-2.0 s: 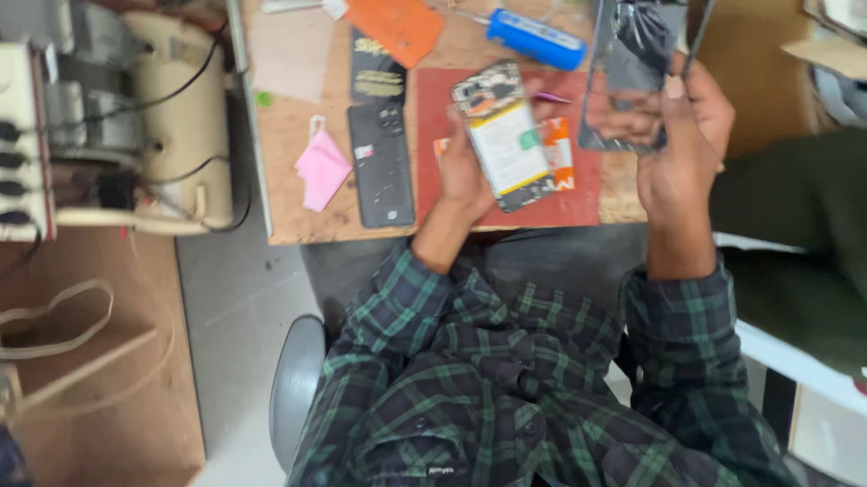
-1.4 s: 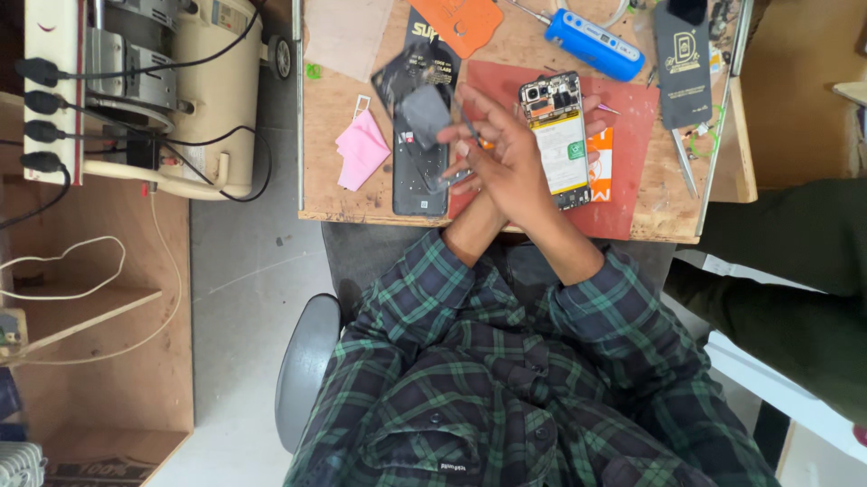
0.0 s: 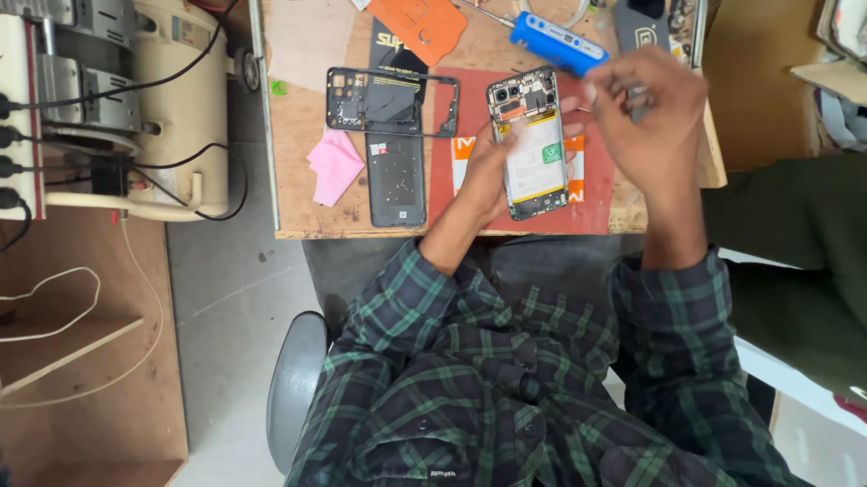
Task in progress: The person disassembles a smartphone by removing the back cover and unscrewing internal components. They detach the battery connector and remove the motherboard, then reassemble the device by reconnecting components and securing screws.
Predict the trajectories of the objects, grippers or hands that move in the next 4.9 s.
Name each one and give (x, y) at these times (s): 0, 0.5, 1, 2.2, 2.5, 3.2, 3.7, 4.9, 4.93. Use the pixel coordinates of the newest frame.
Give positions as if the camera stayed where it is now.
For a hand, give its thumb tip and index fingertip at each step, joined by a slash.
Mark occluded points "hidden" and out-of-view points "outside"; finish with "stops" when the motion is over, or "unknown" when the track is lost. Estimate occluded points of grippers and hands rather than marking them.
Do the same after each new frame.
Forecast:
opened smartphone: (528, 143) (541, 154) (547, 159) (503, 136) (503, 137) stops
left hand: (510, 122)/(549, 100) (556, 164)/(559, 136) (557, 171)/(562, 143) (511, 133)/(508, 73) (515, 138)/(510, 83) (521, 144)/(507, 88) (509, 139)/(500, 80) (518, 144)/(510, 83) (519, 144)/(510, 84)
right hand: (589, 88)/(590, 77) (579, 132)/(601, 129) (572, 134)/(593, 122) (578, 194)/(582, 181) (570, 195)/(574, 180) (566, 191)/(571, 181) (577, 195)/(576, 185) (566, 200)/(563, 182) (566, 200)/(564, 182)

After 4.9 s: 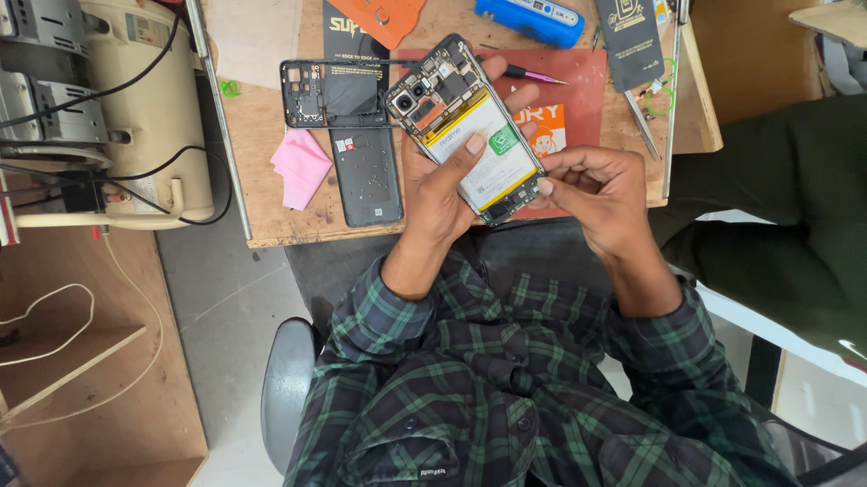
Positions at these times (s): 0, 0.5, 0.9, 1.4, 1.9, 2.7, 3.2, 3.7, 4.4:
opened smartphone: (467, 131) (468, 133) (512, 163) (519, 166) (495, 146) (471, 153) (485, 167) (491, 174) (488, 175)
left hand: (480, 134)/(468, 68) (484, 140)/(482, 79) (528, 179)/(530, 133) (536, 184)/(540, 133) (516, 160)/(514, 108) (471, 159)/(473, 118) (491, 155)/(494, 143) (504, 160)/(503, 148) (503, 161)/(500, 145)
right hand: (543, 184)/(540, 165) (542, 186)/(542, 159) (553, 148)/(551, 117) (545, 149)/(548, 129) (541, 147)/(549, 96) (511, 215)/(503, 166) (543, 192)/(536, 177) (535, 193)/(532, 188) (531, 193)/(528, 188)

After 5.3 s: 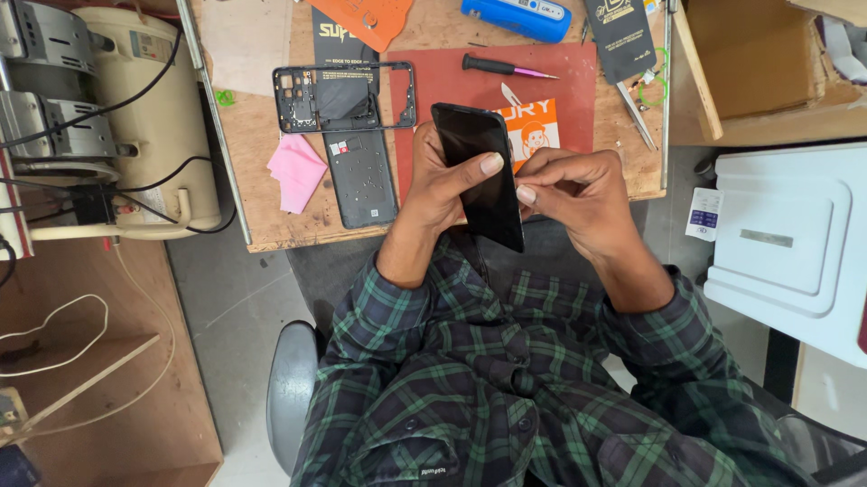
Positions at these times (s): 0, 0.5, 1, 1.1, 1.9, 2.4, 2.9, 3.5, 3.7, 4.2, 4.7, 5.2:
opened smartphone: (481, 174) (481, 176) (479, 176) (479, 175) (475, 162) (486, 145) (511, 126) (521, 120) (530, 113) (510, 149) (525, 169) (531, 175)
left hand: (495, 161)/(492, 148) (496, 160)/(490, 147) (494, 161)/(490, 147) (494, 162)/(490, 147) (491, 139)/(486, 121) (439, 108)/(477, 99) (450, 114)/(498, 110) (458, 115)/(499, 112) (467, 123)/(493, 87) (468, 132)/(535, 112) (483, 154)/(553, 147) (500, 170)/(559, 161)
right hand: (525, 192)/(522, 187) (523, 192)/(522, 190) (521, 192)/(519, 190) (521, 192)/(519, 190) (520, 187)/(515, 165) (520, 175)/(519, 149) (545, 161)/(541, 133) (556, 159)/(556, 128) (557, 154)/(561, 122) (552, 162)/(557, 138) (567, 155)/(572, 145) (557, 158)/(579, 153)

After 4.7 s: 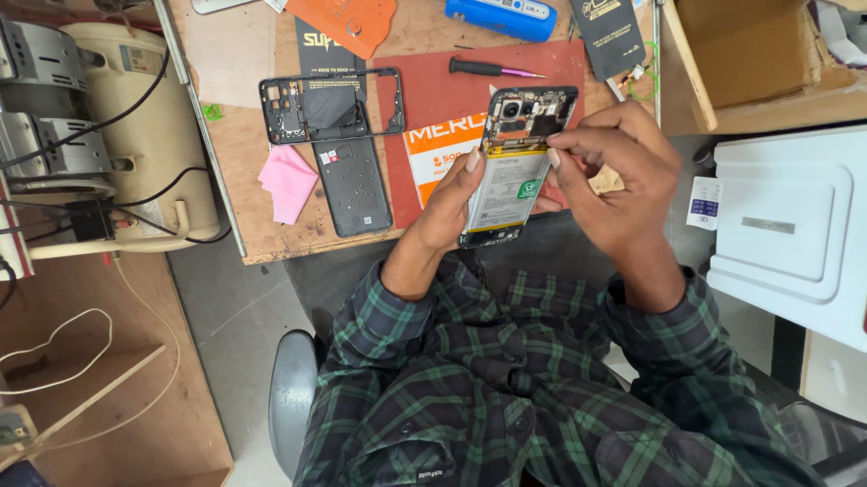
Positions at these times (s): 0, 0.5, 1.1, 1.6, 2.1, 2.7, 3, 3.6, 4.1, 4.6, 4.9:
opened smartphone: (515, 168) (520, 174) (521, 183) (522, 194) (528, 186) (520, 184) (514, 181) (512, 175) (515, 173) (506, 169) (507, 172)
left hand: (471, 154)/(542, 144) (488, 169)/(549, 158) (472, 190)/(528, 175) (471, 209)/(506, 177) (496, 205)/(558, 175) (472, 201)/(493, 164) (467, 195)/(496, 161) (464, 189)/(499, 157) (480, 184)/(522, 154) (453, 167)/(500, 149) (452, 173)/(498, 157)
right hand: (556, 152)/(560, 142) (546, 156)/(568, 150) (551, 168)/(571, 164) (541, 191)/(562, 188) (543, 183)/(550, 178) (536, 179)/(537, 172) (529, 187)/(528, 181) (528, 177)/(529, 163) (525, 173)/(535, 161) (522, 171)/(526, 155) (528, 179)/(531, 168)

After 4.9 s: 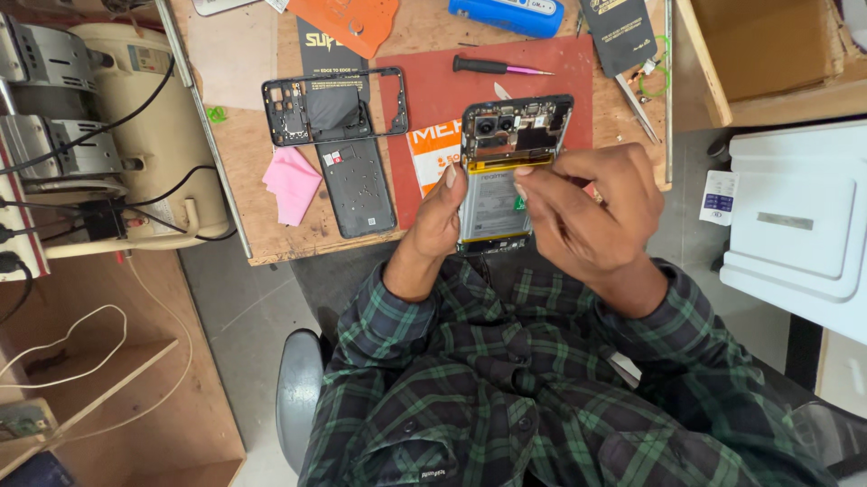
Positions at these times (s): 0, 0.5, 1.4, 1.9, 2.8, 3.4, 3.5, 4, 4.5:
opened smartphone: (505, 173) (511, 172) (503, 174) (508, 176) (417, 129) (405, 139) (427, 148) (441, 173) (456, 183)
left hand: (451, 174)/(498, 156) (477, 198)/(512, 150) (456, 189)/(498, 157) (462, 199)/(489, 161) (351, 135)/(418, 85) (367, 162)/(409, 101) (402, 167)/(419, 116) (441, 156)/(442, 136) (464, 168)/(463, 149)
right hand: (525, 181)/(527, 171) (518, 176)/(530, 165) (540, 159)/(554, 145) (536, 156)/(551, 148) (531, 173)/(529, 154) (467, 237)/(472, 183) (465, 224)/(467, 175) (499, 214)/(491, 187) (505, 201)/(501, 195)

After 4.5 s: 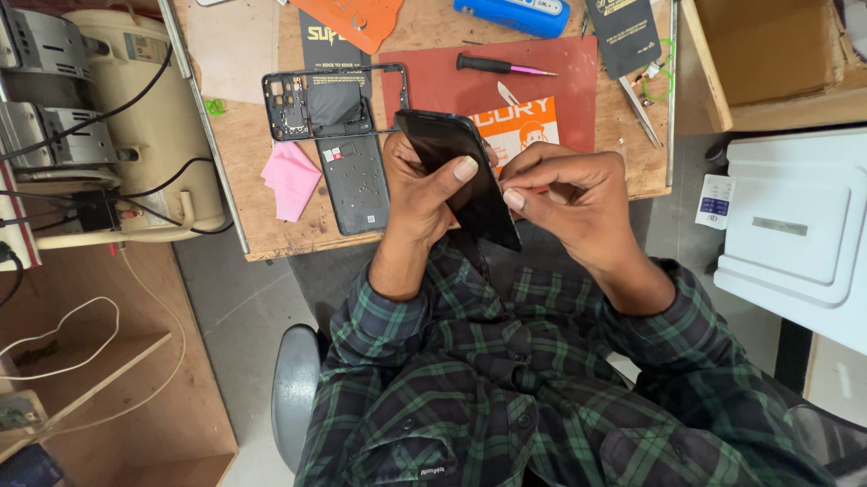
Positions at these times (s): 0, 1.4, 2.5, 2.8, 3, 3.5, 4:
opened smartphone: (462, 177) (461, 177) (460, 176) (448, 157) (458, 144) (484, 116) (484, 119)
left hand: (471, 162)/(469, 143) (478, 163)/(472, 149) (476, 161)/(469, 144) (457, 129)/(450, 118) (429, 119)/(446, 118) (427, 120)/(492, 102) (424, 123)/(494, 110)
right hand: (512, 196)/(507, 190) (509, 199)/(506, 194) (508, 196)/(504, 191) (497, 202)/(497, 169) (498, 180)/(498, 158) (523, 159)/(512, 138) (527, 160)/(517, 141)

